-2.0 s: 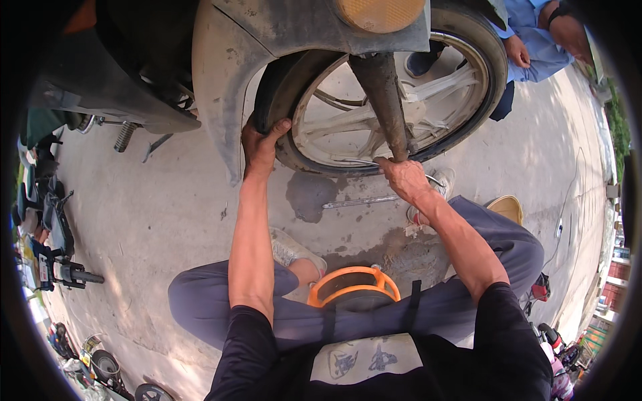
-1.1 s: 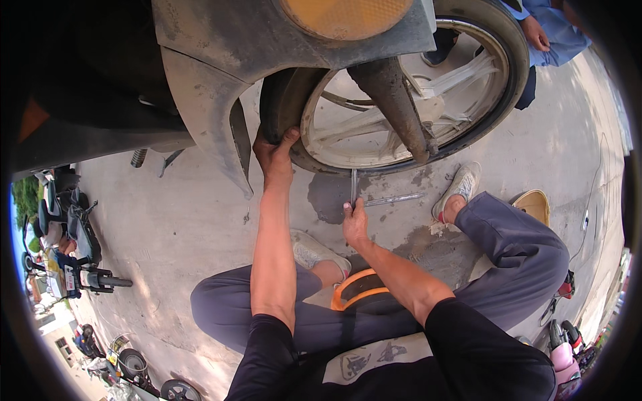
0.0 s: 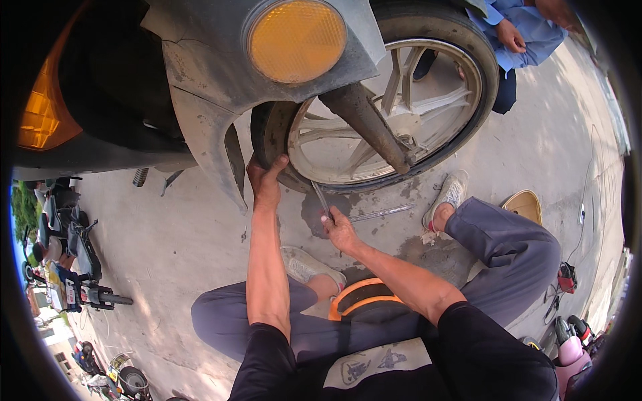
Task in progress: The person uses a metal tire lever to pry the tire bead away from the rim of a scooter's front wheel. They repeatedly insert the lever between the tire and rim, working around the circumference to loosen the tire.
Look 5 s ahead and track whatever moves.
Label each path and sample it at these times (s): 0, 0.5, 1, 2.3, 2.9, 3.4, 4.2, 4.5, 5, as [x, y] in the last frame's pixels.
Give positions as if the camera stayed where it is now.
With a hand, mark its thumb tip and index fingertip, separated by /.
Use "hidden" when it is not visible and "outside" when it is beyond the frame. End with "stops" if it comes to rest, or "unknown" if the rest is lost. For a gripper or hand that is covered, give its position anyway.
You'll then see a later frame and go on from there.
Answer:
metal tire lever: [325, 208] [387, 182] [354, 198] [331, 201] [383, 183] [348, 208] [366, 205] [374, 204] [392, 218]
left hand: [286, 156]/[278, 138] [287, 150]/[280, 133] [283, 149]/[275, 132] [285, 158]/[277, 141] [290, 150]/[283, 133] [285, 153]/[279, 137] [289, 159]/[279, 138] [296, 162]/[268, 138] [287, 130]/[269, 114]
right hand: [324, 216]/[325, 216] [382, 187]/[380, 182] [358, 205]/[360, 204] [338, 213]/[340, 209] [379, 188]/[381, 183] [347, 220]/[352, 216] [363, 213]/[368, 211] [375, 213]/[374, 209] [391, 222]/[391, 223]

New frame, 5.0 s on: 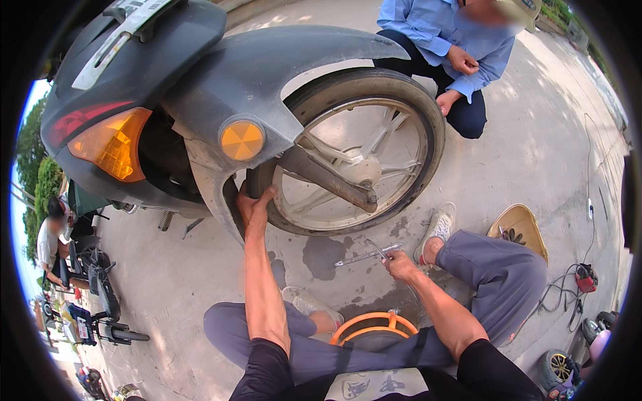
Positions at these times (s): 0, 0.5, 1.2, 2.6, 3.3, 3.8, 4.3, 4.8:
metal tire lever: [383, 257] [366, 261] [379, 220] [343, 257] [308, 260] [336, 246] [367, 223] [359, 227]
left hand: [275, 187]/[262, 175] [278, 198]/[253, 181] [277, 211]/[274, 199] [282, 214]/[277, 197] [274, 212]/[270, 197] [277, 202]/[272, 189] stops
right hand: [382, 261]/[383, 262] [379, 270]/[380, 275] [391, 222]/[398, 221] [337, 272]/[341, 274] [306, 282]/[307, 284] [344, 259]/[348, 256] [380, 226]/[383, 223] [375, 231]/[375, 229]

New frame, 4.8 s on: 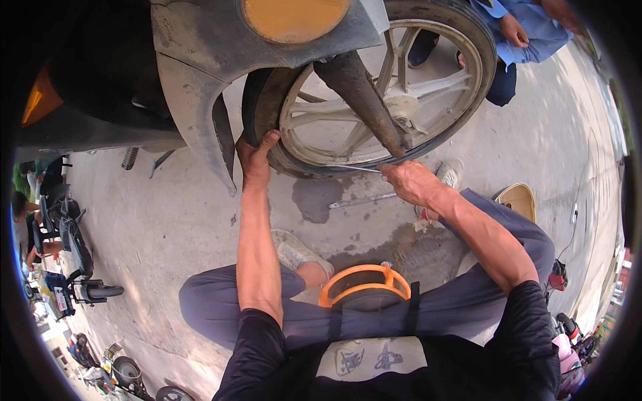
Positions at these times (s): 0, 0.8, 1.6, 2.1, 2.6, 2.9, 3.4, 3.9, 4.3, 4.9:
metal tire lever: [371, 170] [318, 206] [360, 195] [394, 228] [409, 240] [402, 236] [382, 222] [404, 188] [387, 163] [379, 158]
left hand: [275, 132]/[269, 114] [270, 134]/[265, 120] [280, 134]/[273, 113] [290, 149]/[261, 132] [275, 106]/[249, 88] [272, 121]/[257, 108] [284, 150]/[264, 132] [279, 148]/[263, 133] [285, 146]/[280, 137] [280, 138]/[272, 126]
right hand: [389, 178]/[389, 175] [315, 226]/[319, 220] [370, 208]/[372, 207] [403, 233]/[392, 223] [408, 240]/[395, 235] [402, 239]/[395, 221] [392, 240]/[385, 233] [429, 201]/[428, 194] [413, 171]/[406, 163] [405, 161]/[407, 160]

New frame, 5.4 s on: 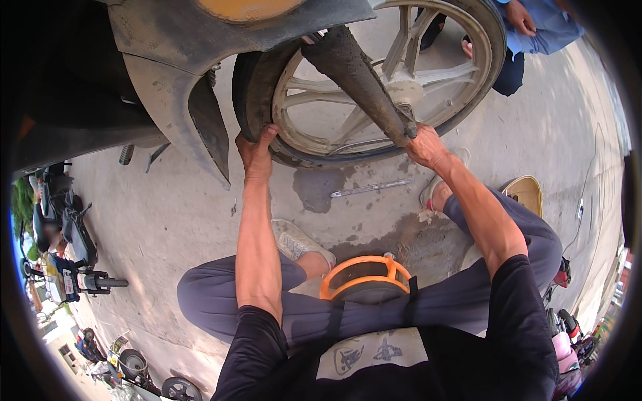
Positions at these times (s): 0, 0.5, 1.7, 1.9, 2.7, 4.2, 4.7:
metal tire lever: [379, 140] [380, 153] [313, 195] [303, 198] [342, 175] [405, 178] [387, 148]
left hand: [273, 125]/[267, 111] [273, 127]/[269, 112] [278, 138]/[272, 113] [284, 147]/[278, 122] [280, 130]/[275, 109] [287, 136]/[278, 125] [278, 129]/[273, 119]
right hand: [407, 143]/[412, 145] [398, 159]/[396, 156] [305, 210]/[306, 209] [295, 220]/[296, 219] [355, 190]/[361, 183] [431, 193]/[432, 189] [412, 151]/[419, 150]

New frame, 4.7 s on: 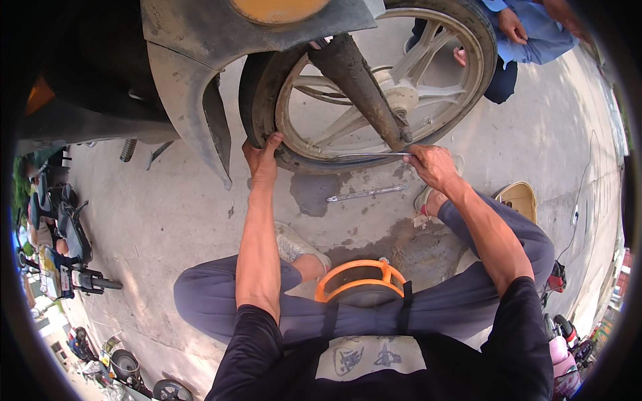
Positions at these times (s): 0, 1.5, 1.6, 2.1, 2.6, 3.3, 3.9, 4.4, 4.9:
metal tire lever: [383, 154] [320, 203] [317, 201] [315, 193] [291, 188] [372, 154] [361, 149] [362, 166] [325, 192]
right hand: [408, 157]/[414, 157] [323, 226]/[324, 224] [316, 225]/[318, 222] [305, 209]/[310, 211] [289, 208]/[294, 210] [392, 159]/[394, 154] [381, 150]/[377, 145] [378, 172]/[369, 164] [334, 210]/[336, 200]

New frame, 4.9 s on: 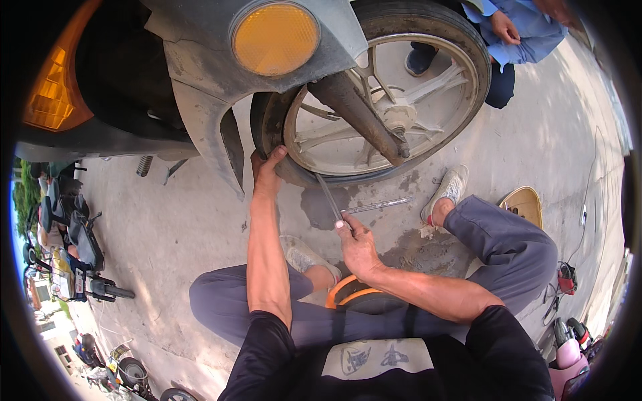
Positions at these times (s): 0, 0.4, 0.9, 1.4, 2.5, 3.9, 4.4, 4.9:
metal tire lever: [332, 206] [319, 214] [331, 202] [337, 200] [303, 221] [368, 162] [374, 182] [332, 218]
left hand: [282, 148]/[277, 130] [289, 158]/[280, 139] [286, 154]/[283, 136] [287, 156]/[283, 136] [287, 155]/[278, 138] [273, 157]/[269, 145] [285, 157]/[278, 140] [294, 160]/[287, 143]
right hand: [340, 223]/[342, 213] [312, 232]/[315, 232] [334, 219]/[339, 215] [343, 219]/[348, 214] [296, 246]/[298, 247] [388, 160]/[386, 155] [383, 188]/[384, 184] [328, 235]/[330, 247]

